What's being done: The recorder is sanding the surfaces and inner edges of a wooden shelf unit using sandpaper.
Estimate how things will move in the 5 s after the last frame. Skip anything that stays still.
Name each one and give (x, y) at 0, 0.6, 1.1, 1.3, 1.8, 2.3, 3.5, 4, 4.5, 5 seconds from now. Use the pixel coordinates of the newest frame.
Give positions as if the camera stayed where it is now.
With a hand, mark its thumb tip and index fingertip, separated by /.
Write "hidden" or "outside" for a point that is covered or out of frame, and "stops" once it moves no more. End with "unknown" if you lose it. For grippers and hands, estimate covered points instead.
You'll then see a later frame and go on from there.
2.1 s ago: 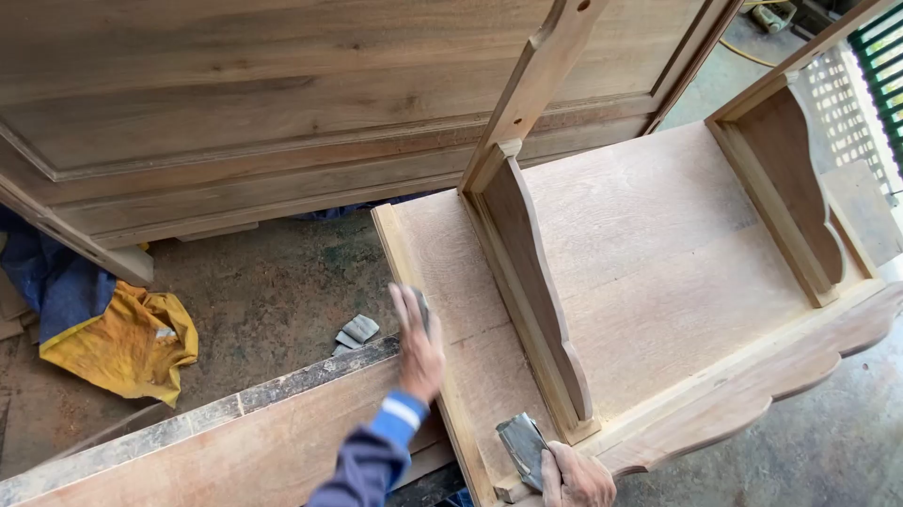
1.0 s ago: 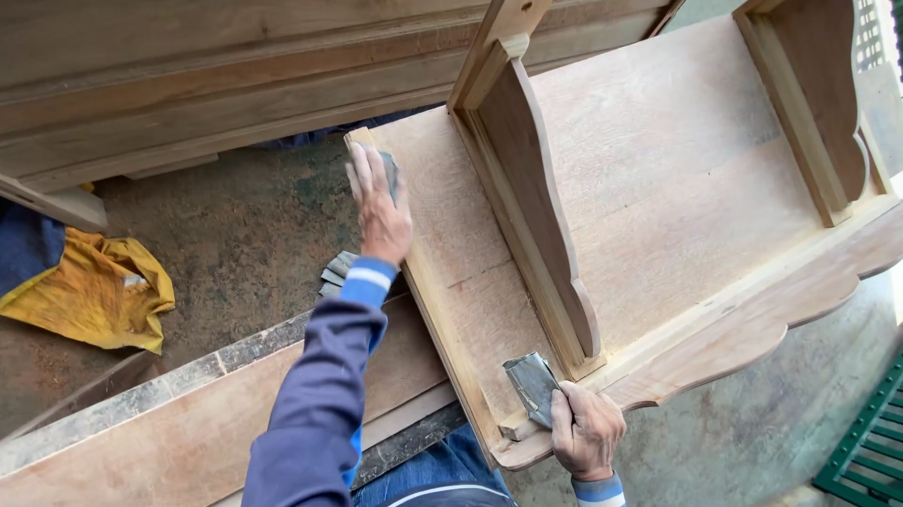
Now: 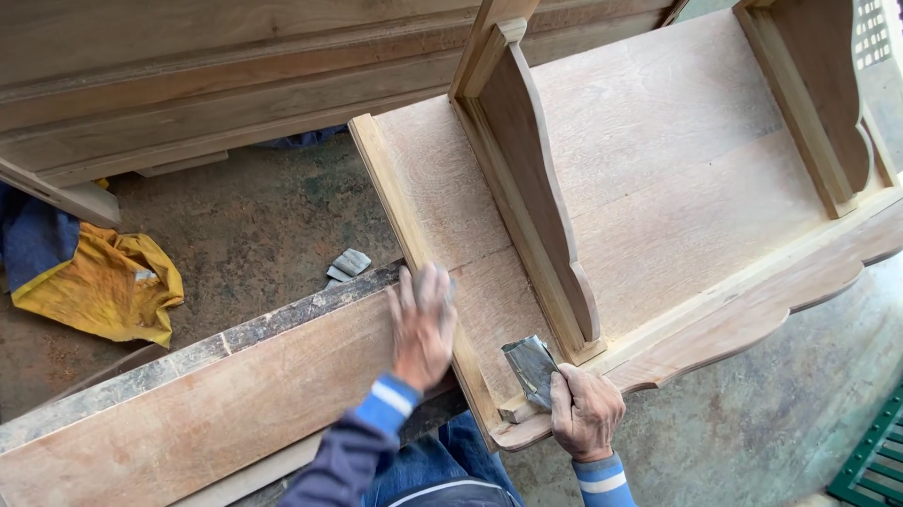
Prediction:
small grey sandpaper piece: (449, 289) (424, 188) (411, 225) (449, 290) (395, 141) (441, 261) (472, 320) (457, 304) (452, 292) (435, 276)
large folded grey sandpaper: (532, 370) (538, 372) (533, 375) (533, 379) (532, 370) (573, 346) (548, 248) (546, 245) stops
left hand: (453, 309)/(443, 269) (428, 198)/(418, 162) (417, 240)/(420, 204) (443, 304)/(458, 263) (403, 152)/(395, 120) (442, 282)/(438, 244) (487, 333)/(460, 299) (476, 318)/(447, 289) (473, 306)/(443, 276) (459, 290)/(425, 262)
right hand: (557, 374)/(559, 368) (561, 378)/(563, 372) (558, 379)/(560, 373) (558, 382)/(560, 376) (556, 375)/(559, 369) (603, 357)/(609, 348) (563, 239)/(567, 235) stops

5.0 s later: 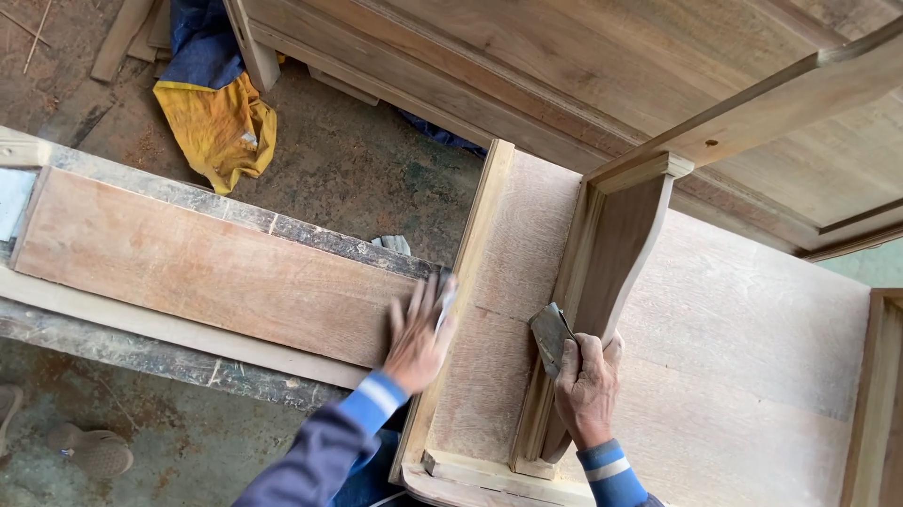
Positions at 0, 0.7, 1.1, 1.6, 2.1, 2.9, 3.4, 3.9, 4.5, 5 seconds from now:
small grey sandpaper piece: (444, 290) (462, 286) (449, 341) (460, 300) (491, 167) (479, 192) (432, 374) (456, 334) (429, 397) (456, 305)
left hand: (452, 317)/(446, 273) (457, 299)/(464, 257) (453, 359)/(450, 312) (462, 321)/(467, 279) (496, 185)/(489, 148) (489, 217)/(489, 183) (437, 411)/(447, 366) (460, 351)/(471, 309) (424, 422)/(449, 392) (453, 319)/(477, 285)

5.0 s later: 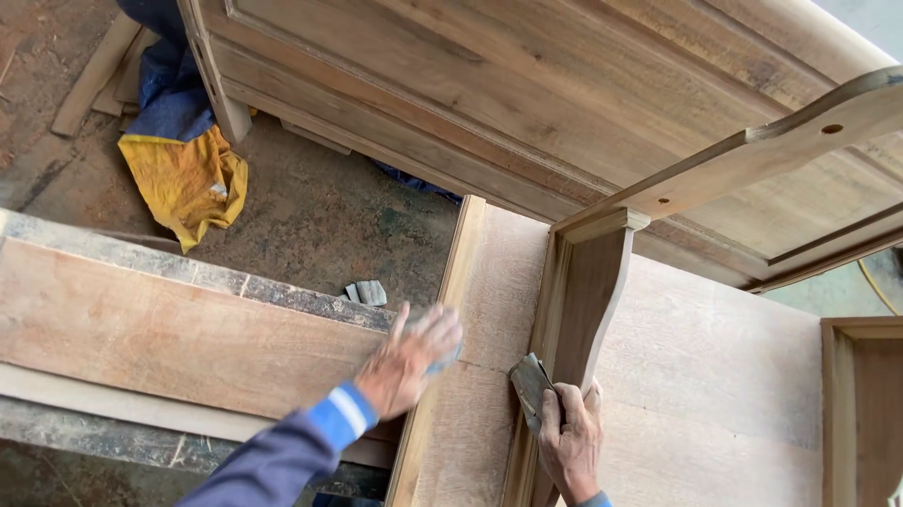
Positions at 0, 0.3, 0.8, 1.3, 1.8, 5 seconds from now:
small grey sandpaper piece: (443, 353) (450, 286) (453, 314) (457, 298) (446, 338) (614, 460)
left hand: (441, 369)/(464, 333) (460, 296)/(475, 273) (461, 339)/(478, 308) (461, 304)/(472, 270) (437, 358)/(463, 325) (603, 462)/(629, 423)

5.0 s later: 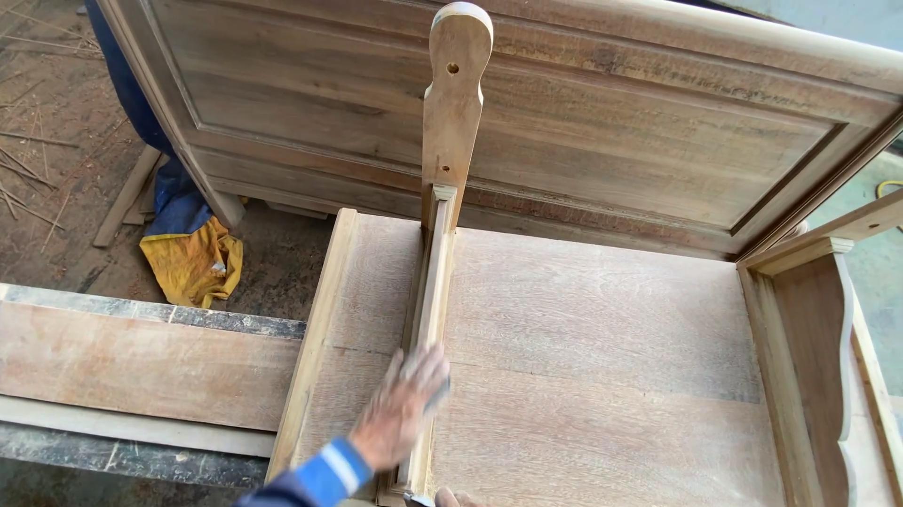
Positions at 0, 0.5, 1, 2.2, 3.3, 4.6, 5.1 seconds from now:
small grey sandpaper piece: (437, 390) (454, 344) (472, 223) (461, 248) (444, 391) (404, 370) (472, 301)
left hand: (427, 393)/(451, 357) (446, 346)/(467, 309) (464, 243)/(479, 215) (466, 271)/(474, 249) (454, 427)/(468, 400) (398, 392)/(404, 353) (463, 316)/(470, 274)

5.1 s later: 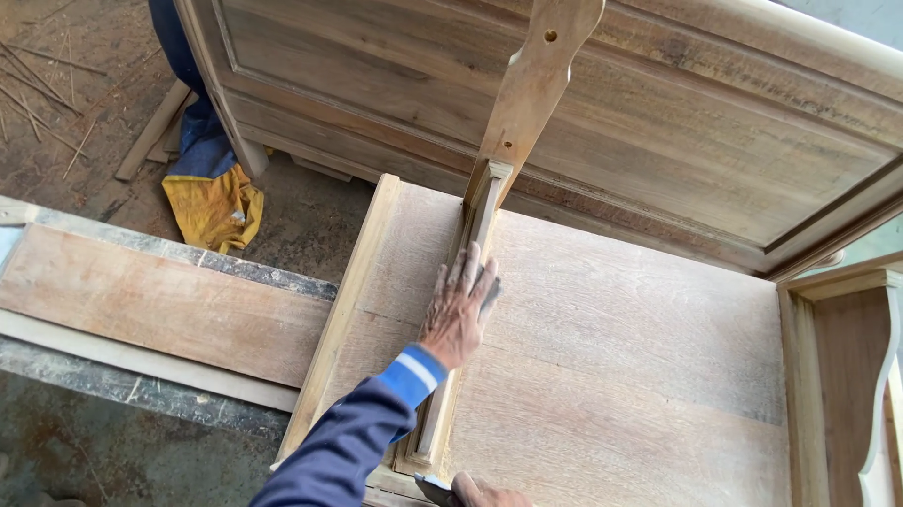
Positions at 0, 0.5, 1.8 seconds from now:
small grey sandpaper piece: (487, 293) (481, 310) (426, 388)
large folded grey sandpaper: (441, 488) (452, 482) (477, 449)
left hand: (476, 308)/(489, 265) (484, 331)/(494, 289) (430, 444)/(462, 428)

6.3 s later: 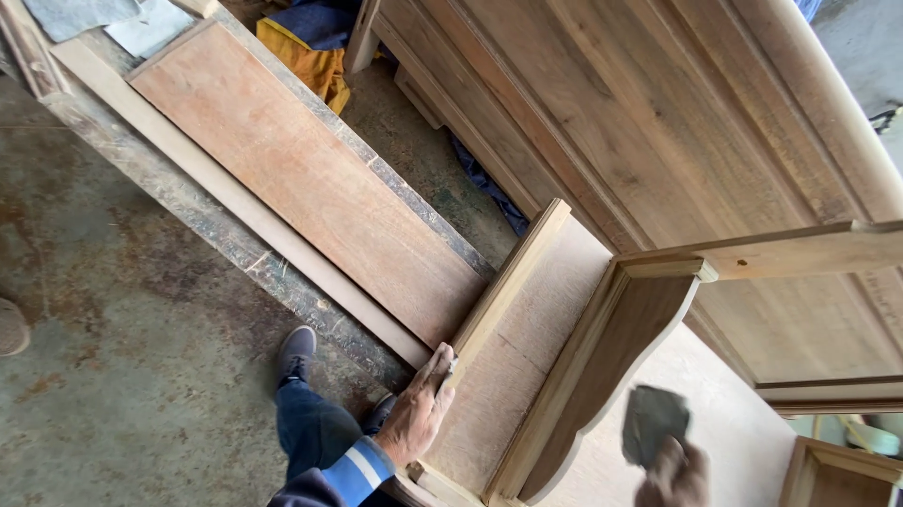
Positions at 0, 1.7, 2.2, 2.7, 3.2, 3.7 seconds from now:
small grey sandpaper piece: (449, 368) (542, 220) (555, 215) (559, 226) (547, 260) (439, 398)
large folded grey sandpaper: hidden hidden hidden (614, 398) (601, 377) (606, 380)
left hand: (450, 382)/(446, 344) (548, 246)/(542, 200) (548, 231)/(550, 193) (550, 245)/(552, 204) (535, 260)/(553, 228) (432, 413)/(459, 371)

